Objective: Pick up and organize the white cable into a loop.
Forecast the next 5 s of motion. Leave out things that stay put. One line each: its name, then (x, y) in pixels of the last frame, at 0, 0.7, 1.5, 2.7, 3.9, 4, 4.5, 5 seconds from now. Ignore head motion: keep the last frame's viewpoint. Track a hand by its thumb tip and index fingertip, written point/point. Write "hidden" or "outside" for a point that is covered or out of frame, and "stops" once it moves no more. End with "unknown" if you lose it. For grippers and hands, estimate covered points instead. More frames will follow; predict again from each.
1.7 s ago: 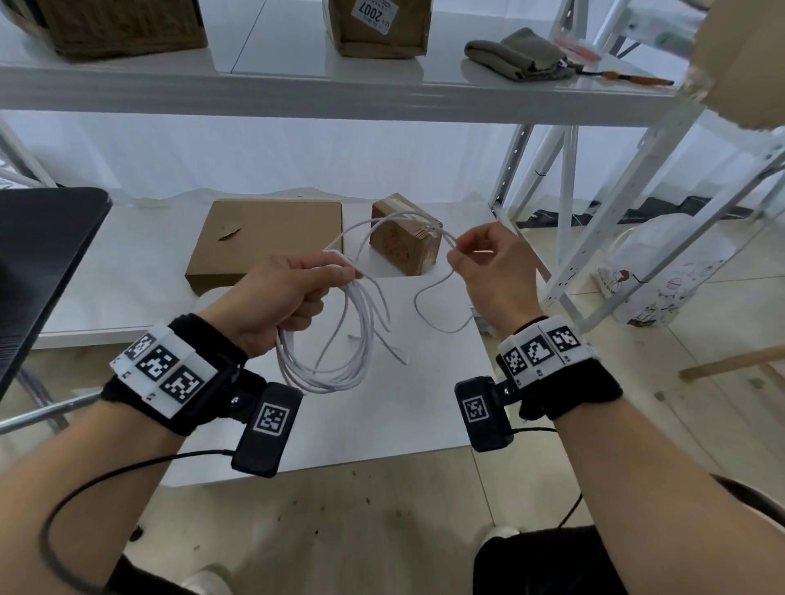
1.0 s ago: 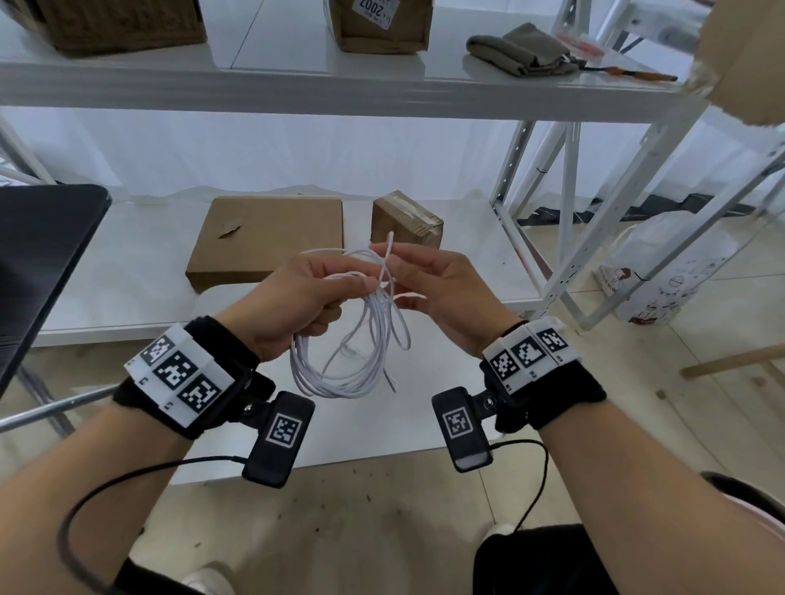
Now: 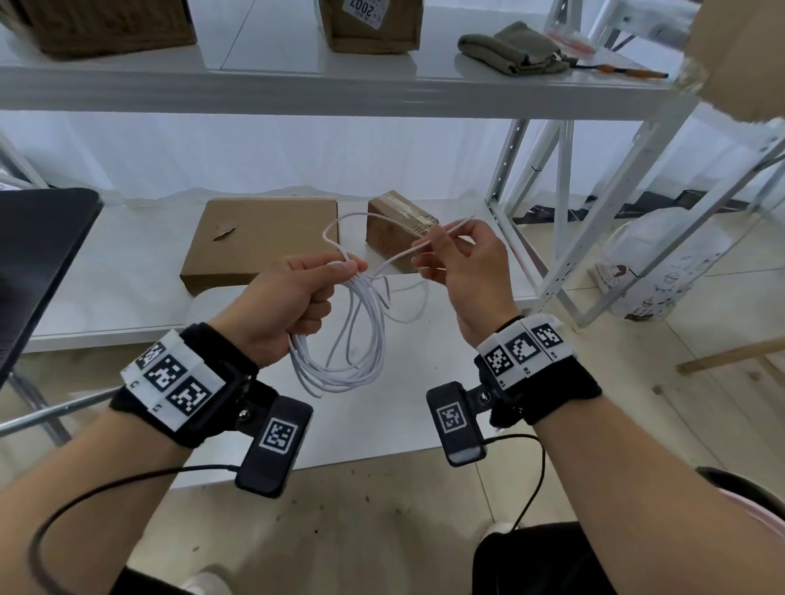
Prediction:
white cable: (350, 319) (325, 316) (320, 305) (314, 309) (300, 289) (299, 289) (309, 288) (313, 283)
left hand: (350, 266)/(365, 270) (319, 270)/(330, 272) (312, 250)/(322, 250) (326, 264)/(335, 272) (293, 229)/(295, 232) (293, 227)/(295, 231) (303, 229)/(309, 233) (308, 224)/(314, 223)
right hand: (439, 227)/(441, 234) (530, 205)/(520, 200) (433, 238)/(443, 261) (437, 224)/(427, 238) (432, 229)/(426, 237) (425, 231)/(419, 240) (395, 278)/(400, 284) (429, 299)/(453, 269)

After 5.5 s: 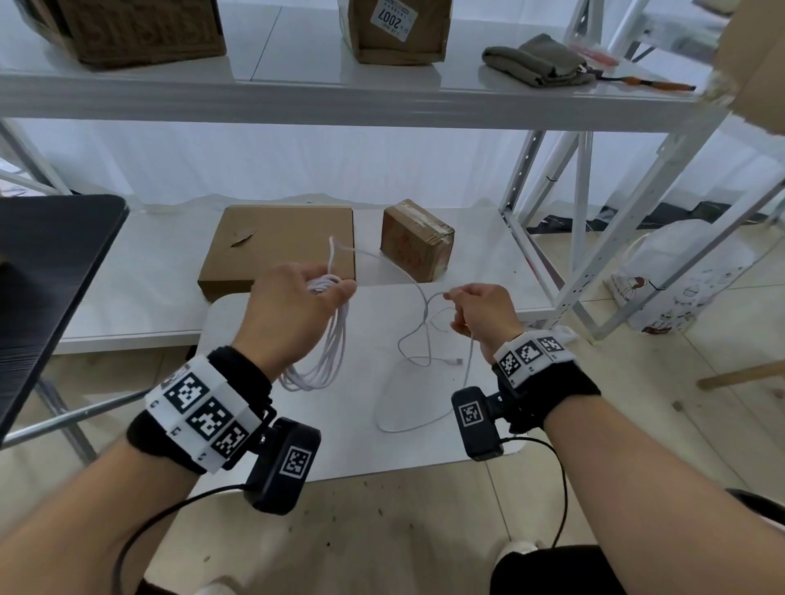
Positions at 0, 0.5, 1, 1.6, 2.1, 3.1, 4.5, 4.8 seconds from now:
white cable: (334, 325) (347, 346) (348, 335) (361, 323) (373, 343) (339, 348) (315, 302) (316, 296)
left hand: (352, 274)/(348, 277) (373, 293)/(325, 336) (344, 260)/(341, 298) (341, 262)/(319, 292) (381, 280)/(391, 310) (367, 318)/(320, 348) (288, 237)/(302, 275) (286, 224)/(313, 248)
right hand: (455, 294)/(443, 302) (428, 269)/(416, 268) (369, 306)/(378, 312) (453, 275)/(458, 268) (399, 331)/(386, 327) (491, 251)/(489, 250) (527, 251)/(537, 232) (508, 263)/(512, 261)

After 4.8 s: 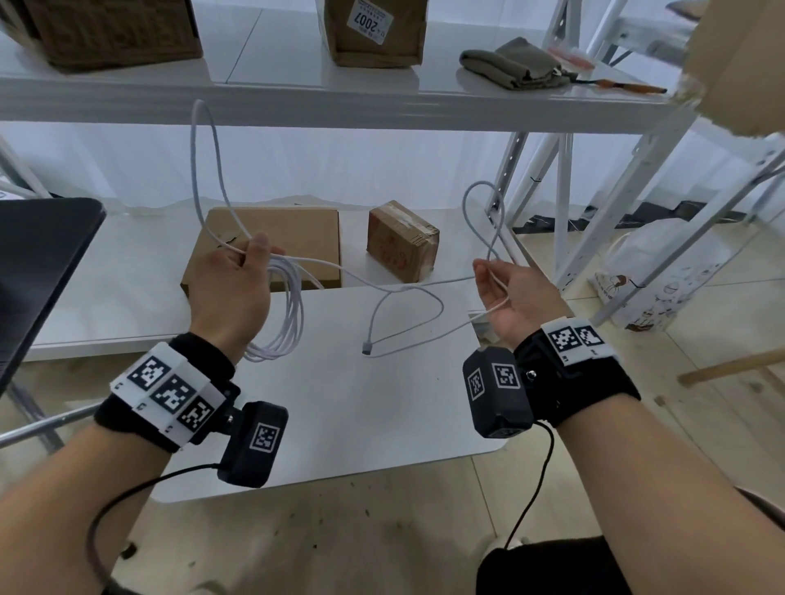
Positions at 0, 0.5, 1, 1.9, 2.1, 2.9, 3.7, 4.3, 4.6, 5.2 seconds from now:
white cable: (292, 298) (298, 286) (315, 285) (310, 289) (308, 285) (271, 285) (271, 295) (291, 307) (293, 307) (288, 279)
left hand: (260, 226)/(288, 250) (268, 220)/(298, 241) (284, 220)/(316, 239) (285, 224)/(310, 256) (281, 221)/(309, 250) (215, 219)/(252, 245) (215, 251)/(222, 263) (257, 252)/(254, 267) (255, 251)/(252, 266) (227, 223)/(261, 231)
right hand: (484, 262)/(487, 261) (453, 283)/(456, 278) (414, 363)/(406, 346) (423, 320)/(408, 298) (417, 317)/(406, 294) (453, 270)/(451, 274) (434, 261)/(422, 266) (436, 249)/(426, 256) (404, 288)/(399, 278) (425, 315)/(410, 302)

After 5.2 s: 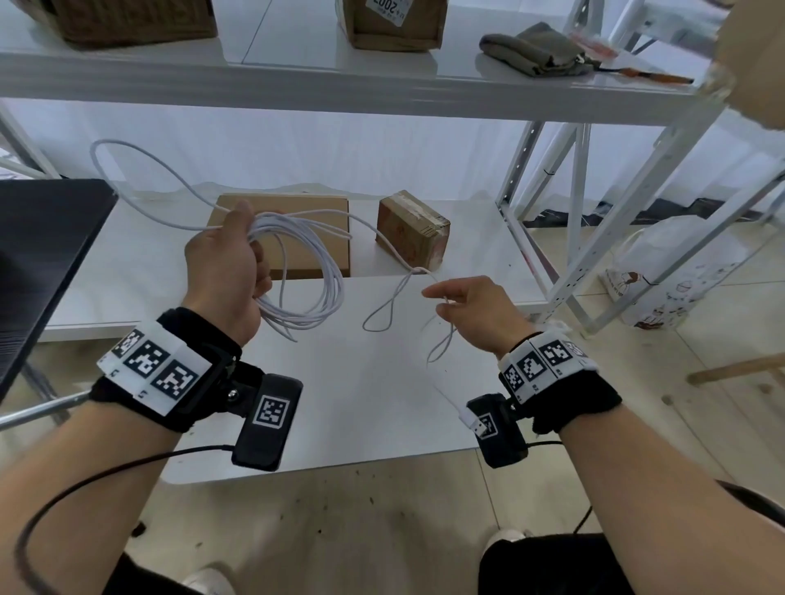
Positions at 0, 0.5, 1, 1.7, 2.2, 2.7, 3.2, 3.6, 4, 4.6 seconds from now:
white cable: (303, 265) (305, 263) (319, 281) (344, 321) (348, 305) (359, 311) (369, 286) (382, 270) (357, 280) (379, 293)
left hand: (243, 206)/(277, 216) (245, 199)/(287, 210) (287, 205)/(322, 230) (372, 245)/(374, 283) (340, 225)/(355, 264) (345, 217)/(373, 246) (334, 213)/(354, 215) (326, 239)/(359, 253) (300, 231)/(318, 260) (337, 218)/(358, 266)
right hand: (439, 306)/(423, 293) (430, 287)/(423, 244) (402, 311)/(407, 284) (411, 253)/(396, 258) (427, 235)/(422, 236) (377, 257)/(367, 289) (406, 223)/(391, 258) (432, 226)/(417, 255) (401, 248)/(364, 261) (425, 213)/(375, 241)

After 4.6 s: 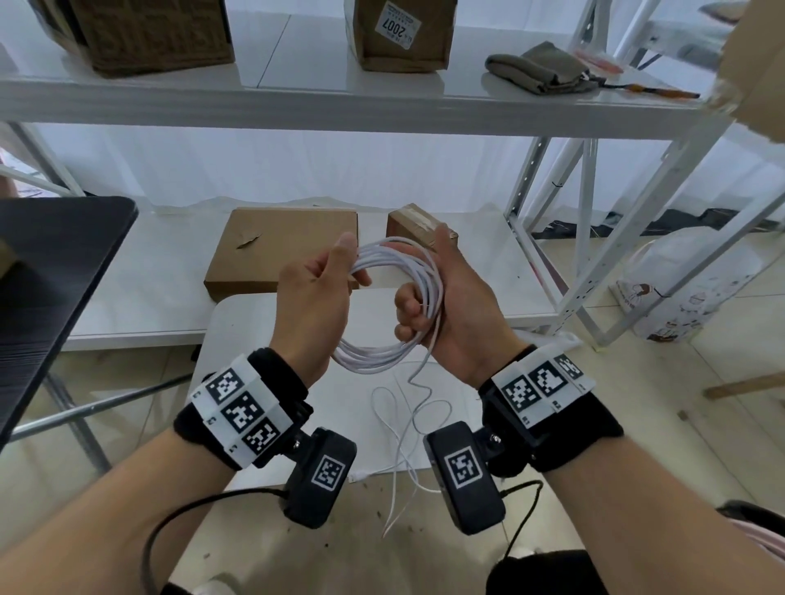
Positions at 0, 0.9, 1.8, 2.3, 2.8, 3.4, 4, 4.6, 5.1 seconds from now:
white cable: (386, 307) (388, 314) (382, 301) (401, 274) (392, 277) (462, 239) (501, 223) (413, 295) (404, 290)
left hand: (345, 234)/(365, 281) (359, 231)/(372, 283) (349, 226)/(380, 252) (349, 224)/(375, 248) (335, 223)/(342, 268) (415, 307)/(411, 321) (329, 237)/(311, 240) (343, 243)/(335, 240) (387, 265)/(403, 243)
right hand: (431, 229)/(383, 256) (406, 257)/(384, 277) (414, 231)/(414, 272) (451, 228)/(433, 261) (426, 234)/(411, 260) (520, 200)/(510, 223) (561, 187)/(558, 210) (434, 244)/(428, 285) (399, 248)/(399, 292)

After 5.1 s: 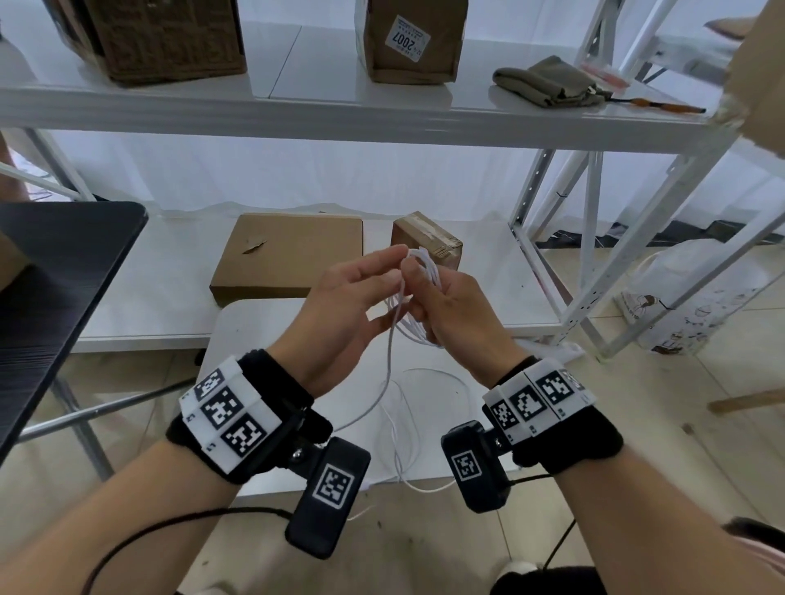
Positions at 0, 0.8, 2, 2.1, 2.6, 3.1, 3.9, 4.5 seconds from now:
white cable: (411, 301) (416, 289) (393, 292) (391, 295) (394, 305) (419, 273) (542, 236) (439, 293)
left hand: (394, 275)/(410, 254) (357, 247)/(345, 240) (343, 238)/(361, 237) (341, 238)/(361, 242) (345, 250)/(351, 251) (387, 261)/(414, 282) (371, 284)/(363, 307) (326, 248)/(325, 247)
right hand: (406, 259)/(406, 302) (438, 269)/(426, 268) (428, 237)/(394, 270) (427, 241)/(396, 273) (438, 235)/(406, 288) (481, 222)/(467, 262) (614, 213)/(595, 237) (479, 231)/(482, 279)

